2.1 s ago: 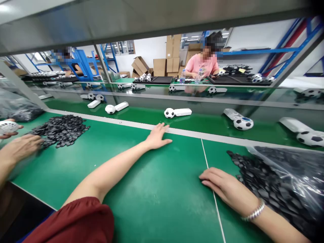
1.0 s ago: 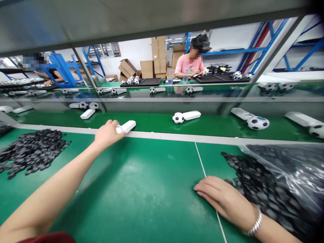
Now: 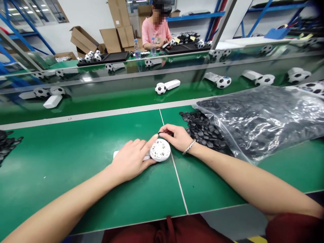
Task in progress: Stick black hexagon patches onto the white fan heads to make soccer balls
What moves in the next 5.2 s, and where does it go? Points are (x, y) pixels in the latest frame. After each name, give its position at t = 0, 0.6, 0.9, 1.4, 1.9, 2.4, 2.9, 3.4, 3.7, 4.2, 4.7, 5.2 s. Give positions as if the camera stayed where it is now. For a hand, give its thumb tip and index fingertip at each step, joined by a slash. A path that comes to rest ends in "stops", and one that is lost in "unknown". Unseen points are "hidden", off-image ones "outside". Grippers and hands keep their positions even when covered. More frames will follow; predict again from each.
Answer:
white handheld fan: (147, 154) (139, 142) (140, 142) (141, 142) (140, 138) (139, 136) (139, 136) (139, 136) (138, 136) (140, 137) (142, 137) (146, 133)
black hexagon patch: (159, 134) (154, 145) (153, 144) (152, 144) (144, 143) (144, 143) (144, 142) (144, 143) (144, 144) (144, 145) (143, 148) hidden
black hexagon patch: hidden hidden hidden hidden hidden (167, 133) (160, 137) (156, 144) (155, 144) (155, 144) (153, 150) (147, 149)
left hand: (156, 161)/(156, 137) (154, 146)/(153, 124) (156, 147)/(153, 126) (156, 145)/(152, 128) (138, 141)/(149, 128) (138, 140)/(152, 127) (156, 141)/(155, 140) (156, 150)/(149, 126) (158, 149)/(151, 129) (156, 148)/(153, 132) (156, 153)/(158, 134) (150, 152)/(158, 136)
right hand: (160, 135)/(160, 135) (156, 146)/(158, 145) (153, 145)/(157, 142) (153, 145)/(153, 131) (181, 129)/(182, 130) (168, 134)/(167, 136) (161, 138)/(160, 138) (158, 145)/(159, 143) (156, 145)/(159, 143) (154, 147)/(154, 133) (177, 133)/(179, 128) (174, 133)/(171, 130)

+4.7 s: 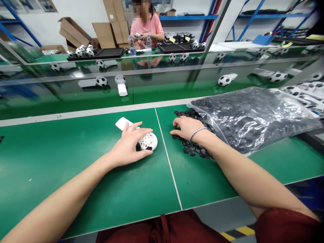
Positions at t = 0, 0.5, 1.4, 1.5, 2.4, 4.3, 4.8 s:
white handheld fan: (138, 135) (141, 131) (142, 131) (142, 131) (143, 131) (132, 121) (122, 117)
white handheld fan: (122, 86) (122, 86) (122, 86) (122, 86) (122, 86) (178, 76) (158, 109)
black hexagon patch: (149, 148) (142, 148) (140, 147) (139, 147) (140, 149) hidden hidden
black hexagon patch: hidden hidden (154, 140) (153, 141) (150, 145) hidden hidden
left hand: (152, 152)/(153, 133) (146, 150)/(154, 134) (148, 151)/(153, 134) (149, 150)/(153, 135) (150, 149)/(154, 137) (127, 134)/(132, 123) (120, 127)/(122, 118)
right hand: (172, 131)/(174, 126) (169, 131)/(166, 129) (156, 139)/(156, 141) (156, 140)/(154, 142) (151, 147)/(153, 143) (178, 82)/(180, 80) (171, 110)/(163, 103)

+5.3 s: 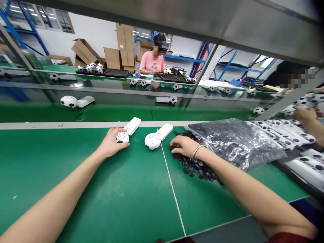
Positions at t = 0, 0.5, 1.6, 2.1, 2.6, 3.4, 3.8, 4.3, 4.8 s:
white handheld fan: (128, 132) (117, 158) (105, 163) (104, 164) (104, 164) (105, 162) (105, 163) (118, 124) (147, 117)
black hexagon patch: hidden hidden (113, 167) (113, 168) (113, 165) (112, 167) (113, 168) (112, 130) hidden
left hand: (128, 143)/(126, 132) (109, 171)/(115, 153) (107, 176)/(116, 157) (108, 176)/(116, 157) (108, 176)/(116, 156) (113, 172)/(116, 157) (112, 171)/(115, 157) (114, 133)/(112, 123) (158, 135)/(155, 122)
right hand: (173, 150)/(171, 147) (168, 153)/(163, 152) (116, 168)/(113, 168) (114, 168)/(112, 168) (115, 166)/(110, 163) (113, 169)/(115, 171) (113, 169)/(120, 169) (168, 141)/(169, 139) (178, 146)/(176, 145)

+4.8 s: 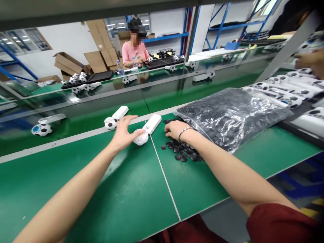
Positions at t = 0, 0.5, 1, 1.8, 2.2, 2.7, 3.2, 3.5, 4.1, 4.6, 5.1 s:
white handheld fan: (147, 130) (139, 141) (141, 143) (143, 143) (143, 142) (141, 143) (141, 143) (141, 143) (130, 144) stops
black hexagon patch: hidden (162, 144) (146, 147) (140, 154) (140, 152) (139, 151) (148, 147) (147, 146) hidden hidden hidden
black hexagon patch: hidden hidden hidden hidden hidden hidden hidden (158, 134) (147, 146) (139, 154) (138, 155)
left hand: (141, 131)/(137, 118) (136, 154)/(135, 138) (137, 157)/(136, 141) (141, 158)/(138, 142) (141, 155)/(139, 144) (138, 152)/(135, 142) (140, 164)/(139, 145) (141, 164)/(140, 144) (135, 162)/(136, 143) (138, 162)/(137, 143) (140, 158)/(139, 146)
right hand: (168, 136)/(166, 135) (165, 150)/(163, 149) (146, 150)/(143, 149) (142, 152)/(141, 153) (141, 152)/(143, 151) (144, 145)/(148, 140) (168, 131)/(168, 131) (160, 135)/(156, 134) (147, 147)/(144, 147) (139, 154)/(141, 153) (137, 156)/(141, 152)

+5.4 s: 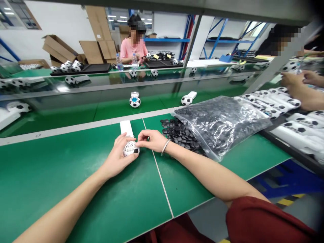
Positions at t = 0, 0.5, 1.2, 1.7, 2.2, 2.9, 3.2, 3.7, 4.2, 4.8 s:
white handheld fan: (129, 139) (124, 144) (114, 150) (113, 149) (115, 149) (117, 148) (117, 148) (119, 147) (120, 146) (116, 146)
black hexagon patch: (136, 151) (137, 149) (136, 143) (136, 143) (139, 146) (140, 146) (140, 147) (141, 147) (140, 147) hidden
black hexagon patch: hidden hidden hidden hidden (145, 142) (138, 151) (134, 156) (135, 156) (133, 153) (133, 157)
left hand: (136, 153)/(136, 142) (135, 161)/(133, 135) (138, 159)/(130, 139) (139, 158)/(131, 140) (137, 162)/(135, 139) (140, 162)/(134, 138) (140, 159)/(135, 139) (139, 159)/(136, 140) (138, 157)/(136, 141) (138, 161)/(134, 135)
right hand: (137, 141)/(140, 139) (161, 126)/(161, 127) (160, 134)/(161, 133) (164, 132)/(161, 132) (146, 142)/(144, 142) (136, 158)/(134, 162) (134, 157)/(133, 152) (134, 156)/(133, 142) (134, 154)/(133, 143) (134, 157)/(135, 157)

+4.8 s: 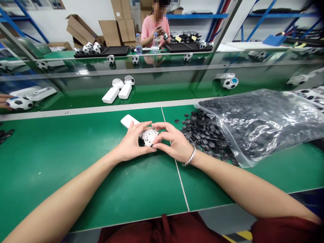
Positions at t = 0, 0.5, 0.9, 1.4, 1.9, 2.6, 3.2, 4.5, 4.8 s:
white handheld fan: (140, 132) (141, 131) (141, 132) (142, 131) (124, 94) (137, 86) stops
white handheld fan: (113, 90) (113, 90) (113, 90) (113, 90) (113, 90) (163, 82) (147, 145) (145, 144) (149, 143)
black hexagon patch: hidden hidden hidden hidden hidden hidden (166, 130) (156, 141) (158, 143)
left hand: (156, 150)/(153, 123) (158, 150)/(154, 125) (157, 149)/(155, 127) (157, 148)/(155, 130) (132, 109)/(131, 96) (157, 95)/(152, 88) (134, 161)/(135, 137) (158, 144)/(155, 125) (156, 145)/(156, 126)
right hand: (154, 145)/(155, 145) (154, 144)/(154, 146) (154, 144)/(156, 145) (154, 143)/(154, 131) (187, 122)/(188, 117) (186, 119)/(183, 122) (167, 131)/(168, 130) (157, 143)/(160, 131) (163, 129)/(164, 124)

